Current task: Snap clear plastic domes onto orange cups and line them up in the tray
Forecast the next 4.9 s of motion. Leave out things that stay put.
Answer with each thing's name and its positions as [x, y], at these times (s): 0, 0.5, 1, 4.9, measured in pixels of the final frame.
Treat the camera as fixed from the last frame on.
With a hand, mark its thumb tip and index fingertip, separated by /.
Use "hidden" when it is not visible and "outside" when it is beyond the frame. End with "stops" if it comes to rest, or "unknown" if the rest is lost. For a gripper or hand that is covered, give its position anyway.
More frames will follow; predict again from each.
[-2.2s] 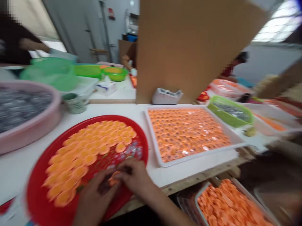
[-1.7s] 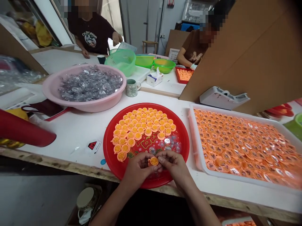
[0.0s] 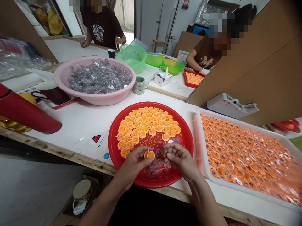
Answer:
clear plastic dome: [165, 153] [166, 153] [156, 157] hidden
left hand: [156, 157]/[154, 152] [158, 160]/[157, 153] [162, 161]/[165, 153] unknown
right hand: [166, 154]/[166, 149] [167, 154]/[167, 152] [158, 158]/[160, 157] [167, 151]/[169, 149]

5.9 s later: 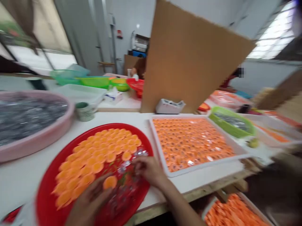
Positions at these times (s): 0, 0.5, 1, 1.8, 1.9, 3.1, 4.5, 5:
orange cup: [110, 183] [104, 192] [102, 191] [113, 187] [113, 186] [108, 199] [200, 151] hidden
clear plastic dome: [134, 164] [119, 182] [115, 193] [114, 185] [113, 183] [108, 196] [200, 150] hidden
left hand: [114, 185]/[110, 177] [110, 196]/[110, 184] [105, 188]/[107, 182] [113, 190]/[113, 185] [110, 191]/[109, 184] [109, 202]/[110, 190] unknown
right hand: [132, 172]/[129, 167] [120, 184]/[124, 180] [113, 196]/[117, 194] [117, 186]/[121, 185] [116, 187]/[121, 185] [121, 198]/[111, 191] [199, 145]/[200, 147] unknown

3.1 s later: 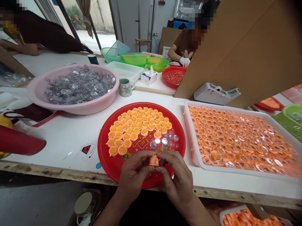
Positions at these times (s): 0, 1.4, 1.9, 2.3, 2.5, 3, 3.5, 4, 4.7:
orange cup: [154, 161] [252, 155] hidden hidden hidden hidden hidden hidden hidden
clear plastic dome: [154, 159] [252, 153] hidden hidden hidden hidden hidden hidden hidden
orange cup: [122, 150] [122, 150] [122, 150] [122, 154] [122, 156] [143, 156] [133, 154] [122, 150] [122, 153]
right hand: [163, 165]/[158, 157] [252, 147]/[254, 150] unknown

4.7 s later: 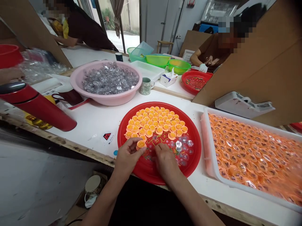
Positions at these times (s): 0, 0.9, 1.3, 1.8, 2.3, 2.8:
orange cup: [141, 144] [159, 154] [161, 155] [167, 154] [175, 152] [177, 149]
clear plastic dome: hidden [170, 154] [170, 155] [176, 157] [182, 152] [178, 147]
left hand: [145, 146]/[143, 140] [164, 159]/[163, 152] [165, 161]/[164, 154] [171, 160]/[170, 153] [177, 154]/[177, 152] [177, 154]/[179, 151]
right hand: [156, 155]/[152, 155] [171, 157]/[171, 155] [171, 163]/[171, 154] [179, 159]/[179, 155] [182, 153]/[182, 153] [179, 155]/[181, 155]

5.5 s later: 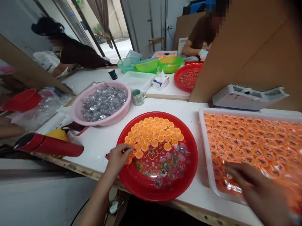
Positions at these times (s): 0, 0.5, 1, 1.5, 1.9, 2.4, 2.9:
orange cup: [129, 157] [140, 154] [140, 157] [143, 154] [158, 154] [171, 153] [172, 153]
clear plastic dome: hidden hidden [152, 154] [158, 158] [169, 158] [173, 154] [172, 152]
left hand: [134, 147]/[135, 148] [140, 157]/[140, 156] [142, 159]/[142, 156] [146, 158]/[146, 151] [161, 156]/[163, 151] [168, 151]/[170, 150] [171, 159]/[173, 156]

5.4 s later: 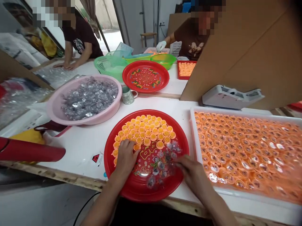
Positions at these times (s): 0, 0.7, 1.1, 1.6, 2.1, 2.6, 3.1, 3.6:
orange cup: [137, 148] [141, 155] [148, 156] [151, 155] stops
left hand: [139, 148]/[138, 147] [143, 157]/[144, 153] [150, 159]/[152, 151] [155, 160]/[155, 152] stops
right hand: [180, 164]/[174, 164] [158, 163]/[152, 161] [156, 159]/[160, 159] [160, 154]/[162, 154] [161, 153]/[162, 153] [160, 155]/[164, 156] [161, 153]/[163, 153] [161, 154]/[163, 153]

